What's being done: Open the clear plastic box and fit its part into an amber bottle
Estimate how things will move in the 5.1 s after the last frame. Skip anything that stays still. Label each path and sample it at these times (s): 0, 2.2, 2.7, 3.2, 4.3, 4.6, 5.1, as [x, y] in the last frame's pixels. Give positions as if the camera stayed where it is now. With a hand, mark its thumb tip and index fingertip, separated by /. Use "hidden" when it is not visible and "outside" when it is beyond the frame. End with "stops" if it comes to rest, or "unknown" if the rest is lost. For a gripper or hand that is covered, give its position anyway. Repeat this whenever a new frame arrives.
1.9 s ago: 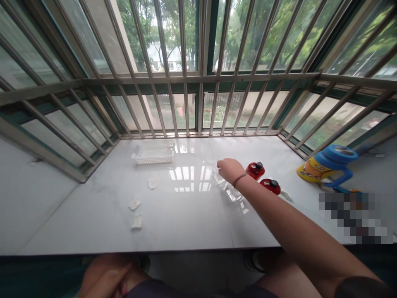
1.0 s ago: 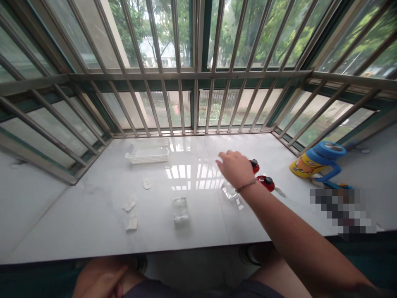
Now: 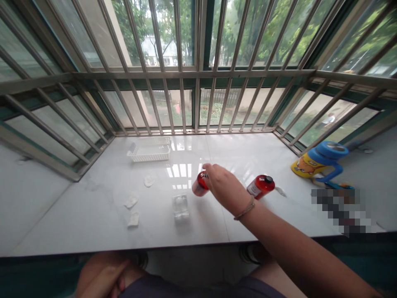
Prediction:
amber bottle: [201, 184] [198, 199] [198, 199] [198, 199] [212, 204] stops
amber bottle: [261, 187] [258, 190] [247, 171] [250, 169] stops
small black bottle cap: [205, 175] [199, 192] [199, 192] [199, 192] [213, 200] stops
left hand: [127, 236]/[131, 249] [132, 245]/[132, 255] unknown
right hand: [209, 177]/[205, 172] [259, 175]/[267, 178] [251, 159]/[254, 160] [240, 183]/[244, 190] [215, 203]/[217, 189] [211, 202]/[208, 197] [214, 208]/[214, 197]

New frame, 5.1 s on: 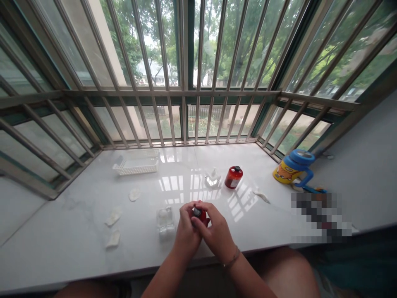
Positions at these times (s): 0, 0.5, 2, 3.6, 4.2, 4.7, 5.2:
small black bottle cap: [197, 213] [195, 212] [195, 214] [246, 205] [250, 201] stops
left hand: [204, 218]/[193, 204] [204, 219]/[196, 205] [205, 219]/[195, 207] [205, 219]/[196, 208] [206, 220]/[197, 206] outside/[201, 258] outside
right hand: [197, 218]/[196, 207] [202, 218]/[197, 203] [205, 217]/[201, 203] [245, 206]/[247, 204] [256, 205]/[256, 206] [220, 274]/[213, 244] outside

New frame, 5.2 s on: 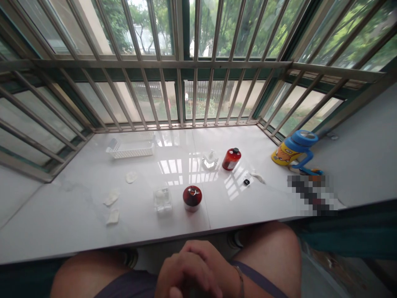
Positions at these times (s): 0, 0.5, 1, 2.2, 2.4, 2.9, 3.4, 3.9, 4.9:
small black bottle cap: [246, 182] [246, 182] [246, 182] [245, 161] [247, 160] [240, 175] [228, 177] [227, 176] [239, 180]
left hand: [170, 294]/[202, 291] [169, 240]/[173, 266] [164, 238]/[168, 263] [167, 236]/[169, 260] [167, 238]/[168, 261] [165, 231]/[168, 253] [163, 225]/[165, 241] [160, 225]/[162, 237] outside/[235, 280]
right hand: [181, 274]/[178, 270] [198, 245]/[192, 243] [249, 193]/[250, 182] [245, 167]/[247, 160] [246, 162]/[248, 156] [239, 178]/[240, 171] [238, 185]/[238, 179] [224, 179]/[225, 171] [211, 224]/[206, 219]

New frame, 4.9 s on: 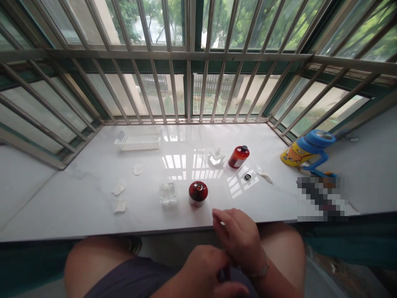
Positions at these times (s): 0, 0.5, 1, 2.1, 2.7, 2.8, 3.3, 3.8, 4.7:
clear square plastic bottle: [168, 195] [168, 195] [168, 195] [166, 193] [169, 196] [172, 197] [184, 202] stops
amber bottle: [198, 193] [198, 193] [198, 193] [198, 193] [198, 193] [199, 190] [207, 178] stops
white pump dispenser top: [167, 188] [167, 188] [167, 188] [166, 188] [169, 191] [171, 191] [182, 197] stops
left hand: outside/[238, 276] [231, 277]/[230, 278] [217, 248]/[219, 251] [173, 192]/[165, 185] [177, 200]/[170, 189] [179, 201]/[172, 190] [186, 200]/[186, 193] [188, 199]/[187, 195] [186, 210]/[180, 202]
right hand: [216, 220]/[212, 215] [203, 220]/[199, 219] [199, 226]/[195, 224] [206, 210]/[207, 214] [193, 204]/[204, 179] [196, 199]/[206, 176] [203, 187]/[216, 167] [204, 205]/[207, 194] [193, 215]/[191, 199]

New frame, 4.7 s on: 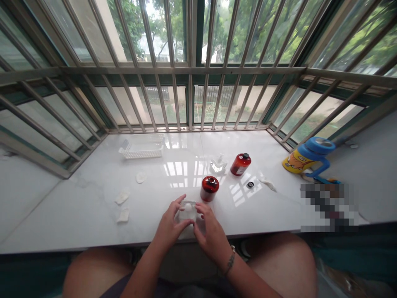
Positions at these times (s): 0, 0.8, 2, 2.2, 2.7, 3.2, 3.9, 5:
white pump dispenser top: [188, 207] [189, 207] [190, 207] [189, 206] [195, 210] [195, 215] [190, 230] [215, 222]
left hand: [190, 219]/[184, 210] [191, 219]/[186, 205] [192, 218]/[187, 207] [190, 216]/[182, 210] [194, 218]/[184, 202] [194, 219]/[185, 201] stops
right hand: [198, 224]/[195, 207] [197, 226]/[195, 208] [198, 220]/[194, 204] [190, 214]/[189, 201] [198, 214]/[197, 204] [201, 221]/[199, 210] [198, 235]/[187, 230] [221, 226]/[216, 220]

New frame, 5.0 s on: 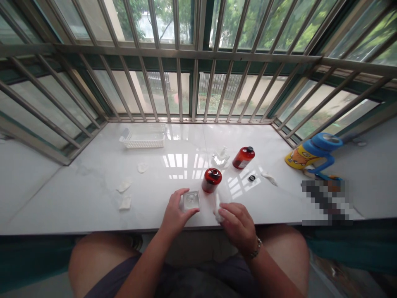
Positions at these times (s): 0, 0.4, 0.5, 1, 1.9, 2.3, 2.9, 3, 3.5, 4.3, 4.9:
clear square plastic bottle: [191, 201] [191, 201] [191, 201] [191, 200] [191, 201] [193, 203] [193, 207] [193, 207] [206, 210] [238, 204] [229, 204]
amber bottle: [212, 180] [212, 180] [212, 180] [212, 180] [212, 180] [212, 180] [212, 180] [212, 180] [212, 180] [211, 177] [192, 194]
white pump dispenser top: [218, 212] [266, 182] [266, 179] stops
left hand: [196, 208]/[188, 191] [195, 207]/[188, 191] [195, 207]/[188, 190] [195, 207]/[188, 190] [193, 209]/[187, 190] [193, 213]/[190, 190] [194, 217]/[190, 197] [196, 217]/[190, 197] [190, 192]/[191, 188] [220, 191]/[211, 169] [205, 201]/[185, 180]
right hand: [222, 216]/[219, 211] [267, 187]/[263, 179] [271, 184]/[266, 177] [272, 181]/[266, 174] [202, 213]/[204, 194] [193, 214]/[197, 189] [192, 221]/[197, 193] [190, 219]/[197, 193] [200, 220]/[208, 197] [230, 211]/[242, 194] [223, 211]/[233, 194]

